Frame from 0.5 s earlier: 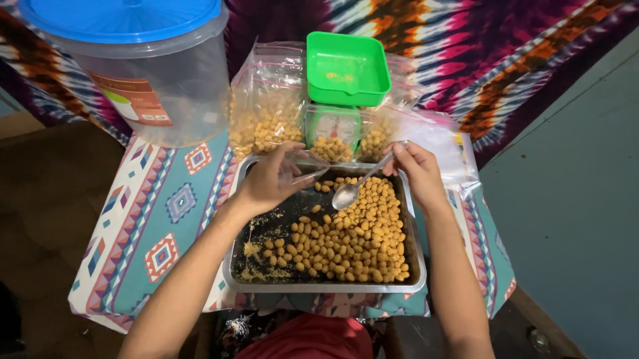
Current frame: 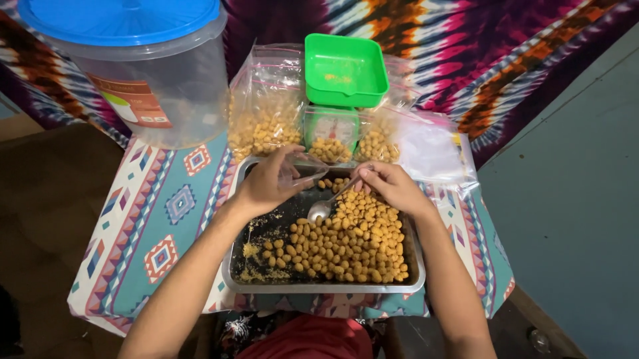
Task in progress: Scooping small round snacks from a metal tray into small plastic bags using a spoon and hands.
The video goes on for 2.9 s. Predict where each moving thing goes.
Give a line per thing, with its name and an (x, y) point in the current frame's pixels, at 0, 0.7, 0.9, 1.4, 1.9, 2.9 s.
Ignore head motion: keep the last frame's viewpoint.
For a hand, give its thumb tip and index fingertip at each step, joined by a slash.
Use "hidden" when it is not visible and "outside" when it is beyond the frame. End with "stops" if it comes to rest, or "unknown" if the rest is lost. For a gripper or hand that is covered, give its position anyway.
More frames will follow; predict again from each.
metal spoon: (334, 197) (337, 203) (344, 200) (359, 189) (342, 159) (341, 202)
small clear plastic bag: (303, 172) (304, 173) (304, 172) (310, 180) (311, 182) (306, 174)
spoonful of round golden snacks: hidden hidden (329, 221) (337, 205) hidden hidden
left hand: (309, 184)/(300, 152) (311, 185)/(302, 154) (310, 187)/(302, 155) (318, 196)/(314, 165) (320, 196)/(309, 162) (313, 189)/(305, 156)
right hand: (360, 170)/(350, 173) (356, 170)/(350, 181) (366, 163)/(358, 175) (394, 146)/(383, 154) (398, 150)/(387, 149) (363, 166)/(354, 173)

